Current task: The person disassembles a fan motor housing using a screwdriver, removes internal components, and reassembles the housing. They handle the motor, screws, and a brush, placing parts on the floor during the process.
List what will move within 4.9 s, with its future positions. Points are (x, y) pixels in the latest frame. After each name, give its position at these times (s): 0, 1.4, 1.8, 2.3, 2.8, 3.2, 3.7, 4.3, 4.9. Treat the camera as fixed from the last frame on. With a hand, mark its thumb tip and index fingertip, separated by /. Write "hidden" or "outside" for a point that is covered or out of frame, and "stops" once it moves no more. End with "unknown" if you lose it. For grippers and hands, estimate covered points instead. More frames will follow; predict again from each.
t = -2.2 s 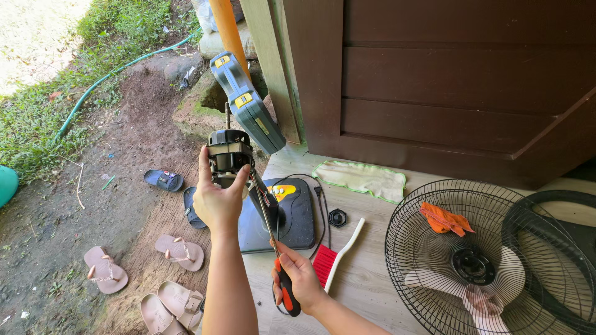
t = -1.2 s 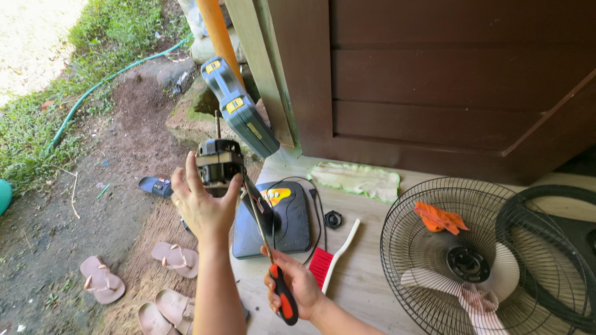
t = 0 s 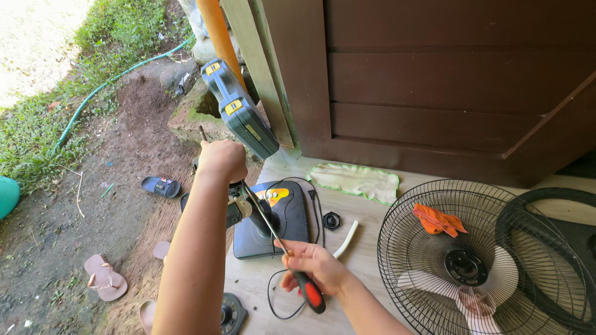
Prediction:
long screwdriver with orange and black handle: (288, 256) (281, 260) (278, 260) (278, 259) (279, 265) (274, 266) (279, 266) (283, 266) (291, 274)
left hand: (231, 169)/(233, 167) (238, 156)/(237, 153) (238, 158)/(240, 156) (235, 159)/(238, 157) (241, 159)/(241, 155) (242, 159)/(244, 156) (239, 159)/(244, 157) stops
right hand: (289, 259)/(275, 244) (273, 234)/(263, 239) (269, 233)/(262, 237) (267, 226)/(259, 231) (261, 223)/(257, 228) (258, 225)/(254, 226) (256, 217)/(258, 218) (257, 212)/(257, 215) (252, 210)/(258, 212)

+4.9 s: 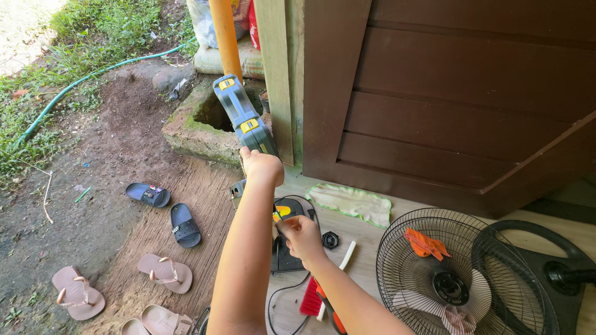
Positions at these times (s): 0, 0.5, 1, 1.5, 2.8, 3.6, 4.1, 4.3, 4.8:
long screwdriver with orange and black handle: (319, 289) (319, 289) (307, 269) (311, 277) (297, 242) (298, 239) (300, 236) (300, 237) (296, 243)

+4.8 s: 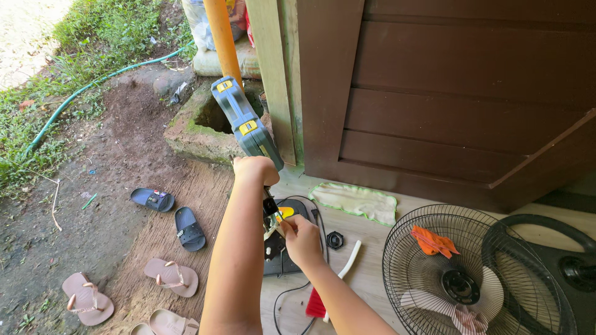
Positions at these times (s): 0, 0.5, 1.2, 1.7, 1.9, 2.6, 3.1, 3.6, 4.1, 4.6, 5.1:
long screwdriver with orange and black handle: (296, 244) (314, 275) (317, 277) (327, 260) (301, 275) (268, 311) (279, 295) (297, 282) (309, 255) (337, 218) (301, 213)
small metal nut: hidden hidden hidden hidden hidden hidden hidden hidden (267, 258) (265, 196) (225, 195)
left hand: (264, 178)/(265, 177) (265, 176)/(267, 175) (264, 176)/(266, 175) (222, 186)/(225, 182) (178, 245)/(190, 244) outside outside outside (258, 258)/(249, 255) (261, 200)/(256, 193) (227, 200)/(218, 193)
right hand: (283, 221)/(285, 224) (284, 219)/(285, 228) (282, 211)/(280, 221) (304, 216)/(304, 235) (279, 260)/(287, 277) (252, 319)/(246, 321) (259, 306)/(250, 306) (259, 301)/(253, 302) (279, 266)/(273, 254) (306, 214)/(308, 205) (274, 206)/(276, 202)

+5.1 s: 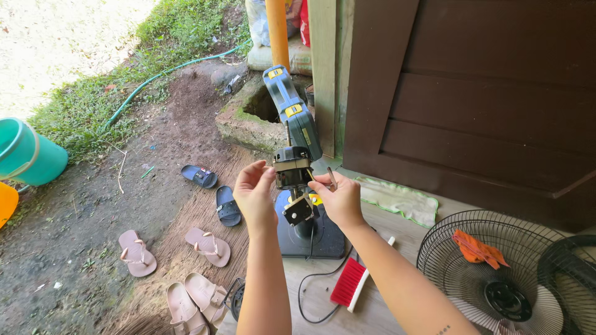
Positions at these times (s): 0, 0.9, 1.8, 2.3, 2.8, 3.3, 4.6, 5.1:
long screwdriver with orange and black handle: (339, 194) (341, 194) (341, 187) (342, 182) (346, 163) (336, 154) (359, 213) (367, 240)
small metal nut: (269, 165) (285, 167) (303, 169) (309, 150) (307, 154) (307, 157) hidden hidden
left hand: (271, 169)/(264, 162) (286, 171)/(284, 163) (302, 169)/(297, 163) (295, 172)/(284, 153) (309, 174)/(300, 157) (309, 177)/(300, 159) (311, 169)/(298, 153) (309, 163)/(294, 150)
right hand: (313, 183)/(316, 180) (309, 183)/(310, 155) (309, 175)/(306, 169) (312, 152)/(314, 151) (312, 152)/(311, 152) (313, 158)/(315, 157) (360, 169)/(356, 178) (367, 227)/(365, 231)

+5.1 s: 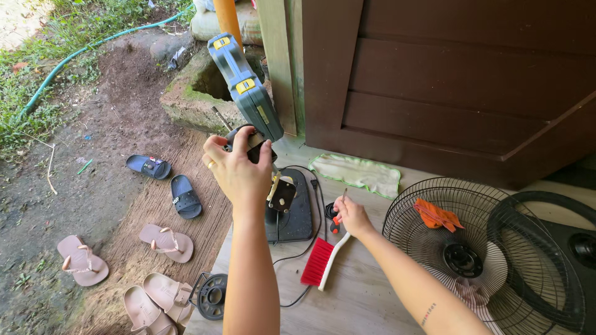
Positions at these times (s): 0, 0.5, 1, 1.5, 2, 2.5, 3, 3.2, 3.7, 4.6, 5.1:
long screwdriver with orange and black handle: (339, 214) (340, 213) (337, 188) (334, 215) (331, 216) (329, 218) (336, 219) (340, 209) (335, 228) (341, 157) (337, 171)
black fan motor on its pedestal stand: (250, 147) (250, 145) (247, 148) (249, 147) (252, 148) (250, 148) (249, 148) (252, 156) (249, 164) (236, 154) (235, 150)
left hand: (268, 144)/(249, 130) (269, 143)/(251, 131) (262, 146)/(246, 131) (262, 146)/(248, 130) (265, 147)/(251, 130) (264, 147)/(251, 130) (262, 147)/(249, 132) (251, 140)/(251, 134) (257, 143)/(255, 139) (228, 129)/(224, 128) (231, 126)/(229, 123)
right hand: (338, 201)/(336, 205) (334, 214)/(334, 215) (339, 197)/(329, 183) (339, 222)/(327, 206) (334, 223)/(322, 207) (333, 224)/(320, 209) (332, 225)/(335, 220) (341, 214)/(345, 212) (332, 231)/(340, 227) (334, 160)/(336, 157) (321, 167)/(331, 168)

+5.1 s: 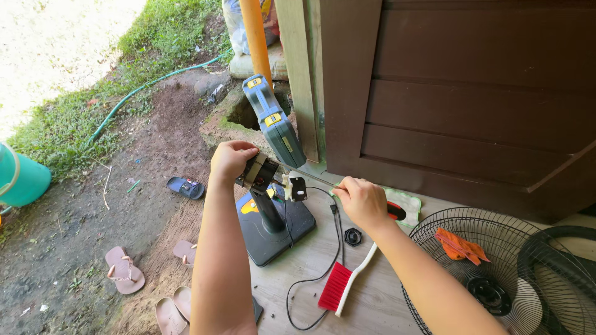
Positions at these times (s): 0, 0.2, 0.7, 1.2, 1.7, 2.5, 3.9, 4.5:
long screwdriver with orange and black handle: (349, 194) (343, 200) (340, 201) (340, 197) (340, 199) (339, 199) (328, 217) (336, 202)
right hand: (334, 190)/(344, 191) (329, 196)/(335, 198) (323, 204)/(332, 195) (323, 198)/(332, 192) (324, 196)/(331, 193) (321, 194)/(327, 192) (309, 203)/(313, 211) (314, 191)/(314, 188)

